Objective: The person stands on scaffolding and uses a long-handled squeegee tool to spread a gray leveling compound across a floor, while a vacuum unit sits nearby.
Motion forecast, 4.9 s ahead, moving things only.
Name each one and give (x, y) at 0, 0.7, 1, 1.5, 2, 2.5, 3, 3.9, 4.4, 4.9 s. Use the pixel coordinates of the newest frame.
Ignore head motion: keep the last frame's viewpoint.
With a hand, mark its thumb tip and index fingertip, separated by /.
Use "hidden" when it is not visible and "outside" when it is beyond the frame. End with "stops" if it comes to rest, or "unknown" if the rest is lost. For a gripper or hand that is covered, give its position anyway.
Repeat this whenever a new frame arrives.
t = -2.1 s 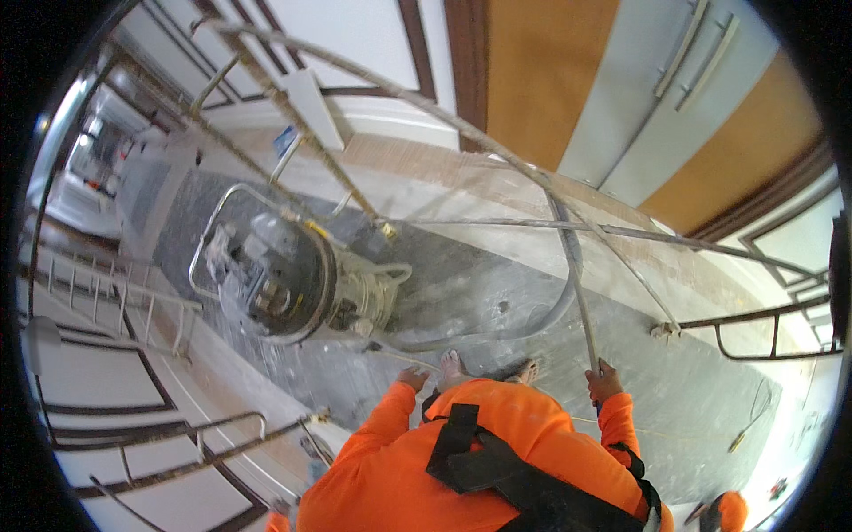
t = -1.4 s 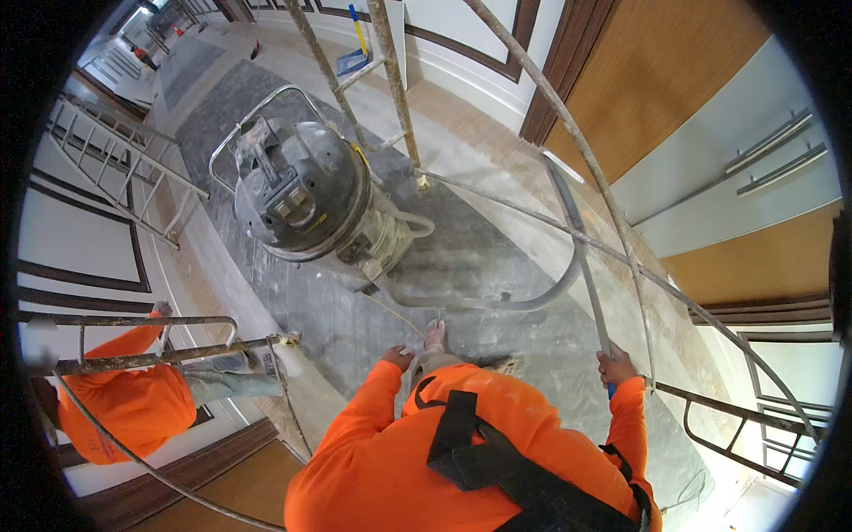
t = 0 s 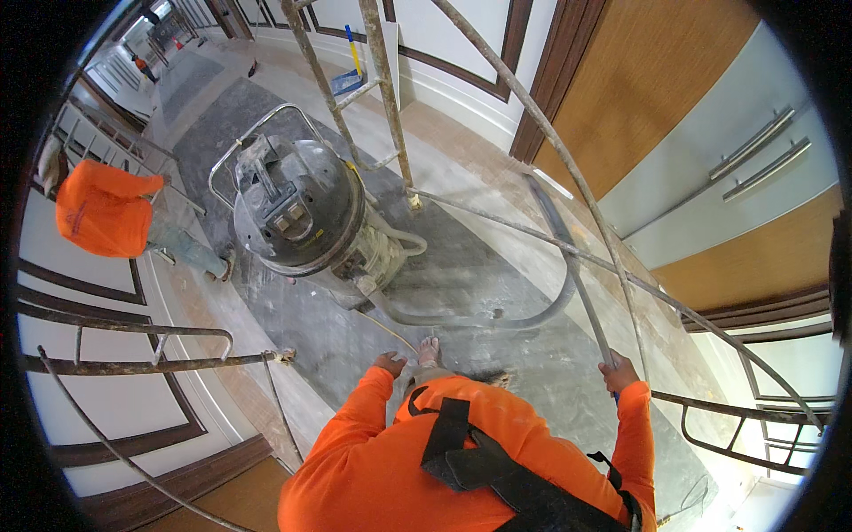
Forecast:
long vacuum wand with gray hose: (575, 275) (532, 252) (549, 268) (591, 301) (592, 303) (544, 284) (514, 290) (505, 301) (501, 319) (499, 300)
left hand: (407, 359)/(396, 354) (397, 369)/(384, 363) (402, 374)/(389, 367) (414, 349)/(402, 341) (417, 351)/(405, 344) (410, 356)/(399, 353) (427, 356)/(419, 346) (514, 353)/(520, 339) (516, 374)/(527, 360) (502, 345)/(509, 323)
right hand: (601, 366)/(603, 353) (569, 329)/(572, 309) (588, 359)/(595, 337) (600, 399)/(612, 380) (597, 401)/(610, 383) (578, 377)/(586, 353) (556, 382)/(563, 354) (547, 411)/(546, 388) (554, 440)/(558, 415) (525, 393)/(525, 376)

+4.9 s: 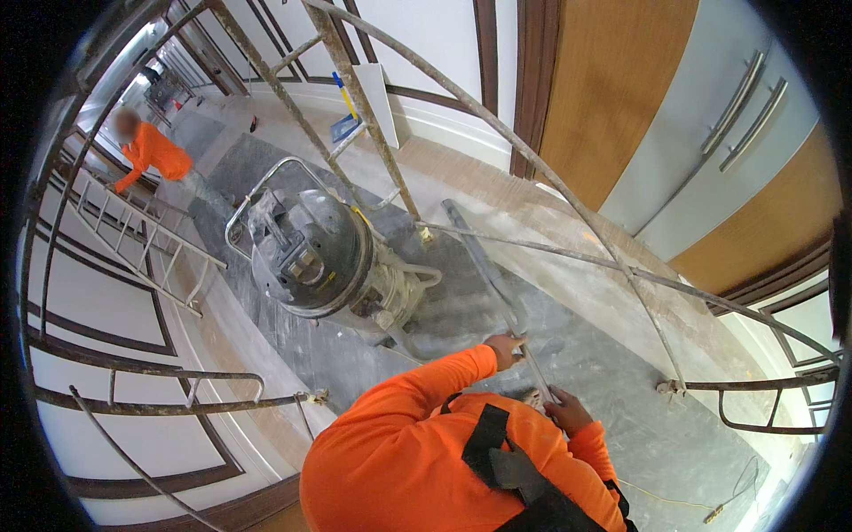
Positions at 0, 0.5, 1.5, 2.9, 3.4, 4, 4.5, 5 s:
long vacuum wand with gray hose: (510, 317) (530, 325) (532, 294) (548, 357) (574, 326) (540, 313) (528, 324) (543, 336)
left hand: (520, 360)/(524, 338) (541, 396)/(552, 362) (457, 374)/(447, 362) (538, 378)/(537, 368) (569, 339)/(561, 332) (548, 346)/(540, 337) (538, 357)/(528, 351) (542, 369)/(540, 363)
right hand: (545, 404)/(543, 388) (568, 426)/(568, 407) (564, 387)/(567, 371) (611, 479)/(611, 460) (647, 437)/(640, 436) (654, 461)/(625, 462) (647, 472)/(622, 484) (662, 484)/(641, 490)

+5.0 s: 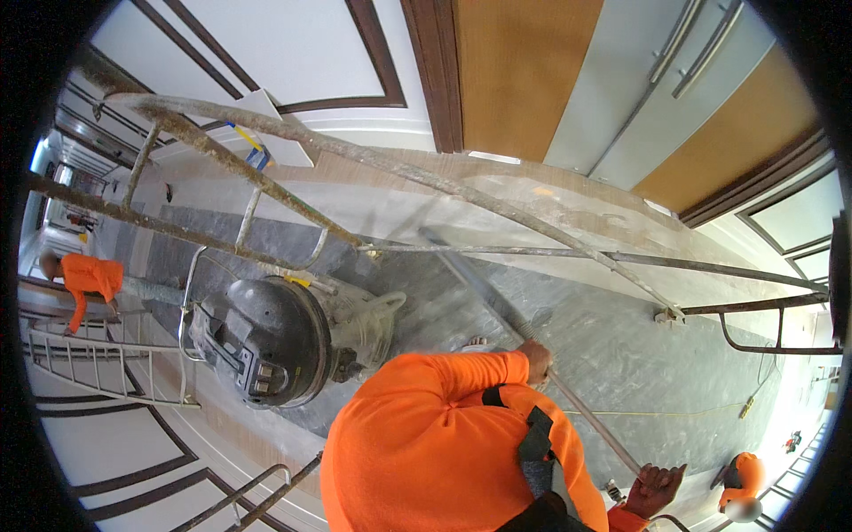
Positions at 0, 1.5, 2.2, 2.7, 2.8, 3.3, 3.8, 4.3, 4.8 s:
long vacuum wand with gray hose: (534, 354) (586, 317) (594, 318) (595, 314) (583, 310) (581, 303) (604, 313) (600, 308) (595, 306)
left hand: (542, 377)/(538, 370) (583, 323)/(580, 319) (582, 322)/(579, 315) (585, 318)/(580, 312) (573, 306)/(568, 303) (569, 289)/(567, 288) (591, 314)/(587, 308) (590, 305)/(591, 291) (591, 301)/(589, 287)
right hand: (685, 469)/(667, 483) (646, 458)/(623, 471) (645, 452)/(624, 463) (656, 446)/(634, 460) (656, 439)/(636, 454) (657, 432)/(633, 449) (659, 448)/(637, 457) (626, 418)/(625, 407) (614, 414)/(622, 394)

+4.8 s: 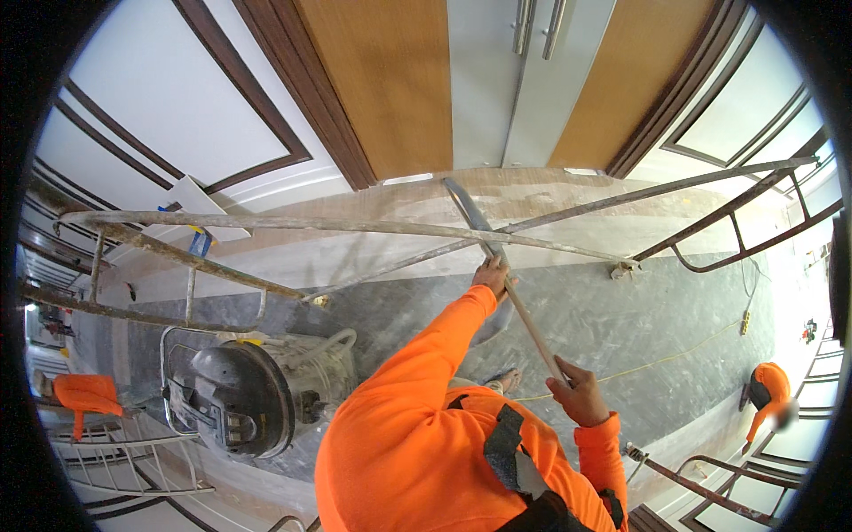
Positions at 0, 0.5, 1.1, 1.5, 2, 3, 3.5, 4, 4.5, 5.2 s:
long vacuum wand with gray hose: (506, 283) (491, 287) (513, 282) (521, 293) (502, 328) (515, 309) (532, 287) (522, 284) (512, 283) (514, 283)
gray canister vacuum cleaner: (261, 394) (261, 394) (261, 394) (261, 394) (261, 394) (261, 394) (245, 397) (248, 395) (242, 394) (254, 396)
left hand: (511, 280)/(505, 268) (498, 285)/(486, 280) (516, 281)/(514, 270) (534, 300)/(523, 291) (526, 338)/(514, 335) (407, 396)/(392, 392) (352, 408)/(341, 431) (340, 407)/(340, 416) (341, 387)/(346, 397) (355, 385)/(352, 402)
right hand: (550, 381)/(556, 358) (553, 387)/(556, 365) (549, 381)/(556, 359) (568, 406)/(575, 383) (588, 449)/(588, 411) (539, 343)/(541, 332) (566, 324)/(567, 317) (562, 325)/(562, 318) (556, 332)/(556, 326) (554, 332)/(557, 322)

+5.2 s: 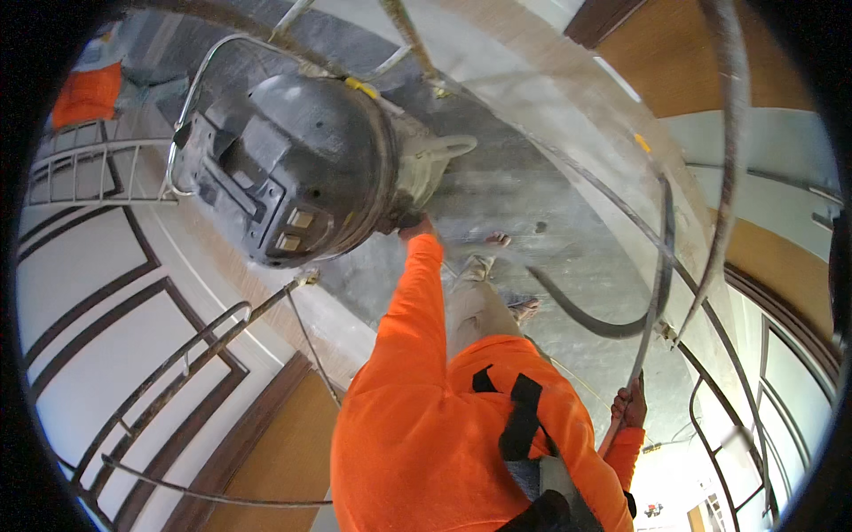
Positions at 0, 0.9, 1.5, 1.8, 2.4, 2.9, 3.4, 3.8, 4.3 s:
long vacuum wand with gray hose: (652, 313) (650, 333) (645, 324) (645, 325) (636, 315) (602, 272) (622, 303) (623, 313) (579, 285)
left hand: (425, 213)/(404, 224) (411, 193)/(413, 208) (470, 255)/(449, 235) (473, 247)/(460, 225) unknown
right hand: (638, 380)/(640, 370) (632, 357)/(638, 350) (627, 342)/(635, 331) (632, 341)/(638, 330) (615, 345)/(623, 331) (587, 320)/(596, 300) (602, 340)/(612, 323) (601, 353)/(610, 335) (567, 326)/(577, 304)

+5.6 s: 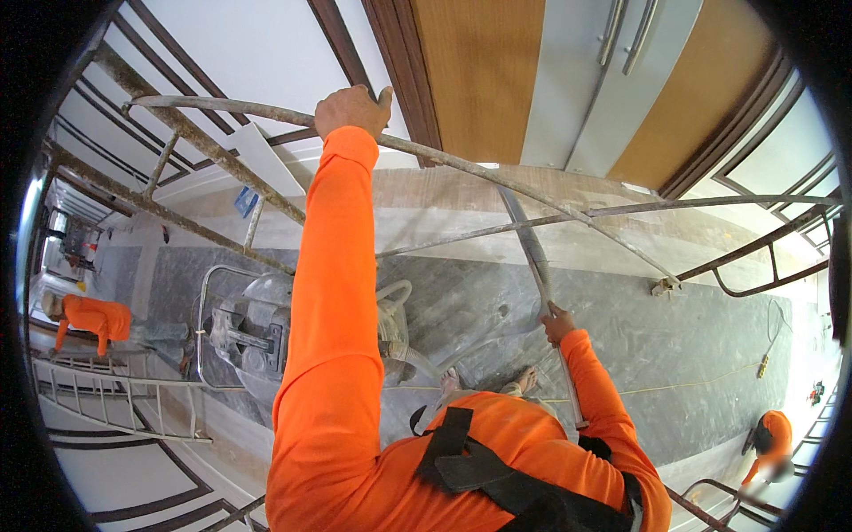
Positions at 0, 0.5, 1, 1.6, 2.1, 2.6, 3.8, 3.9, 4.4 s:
long vacuum wand with gray hose: (543, 293) (551, 302) (548, 300) (548, 285) (531, 289) (524, 289) (564, 316) (576, 320) (578, 337)
right hand: (544, 317)/(549, 300) (559, 346)/(564, 331) (550, 331)/(556, 316) (551, 305)/(554, 294) (541, 322)/(545, 305) (534, 319)/(537, 302) (570, 361)/(577, 343) (579, 362)/(587, 346) (579, 371)/(586, 357)

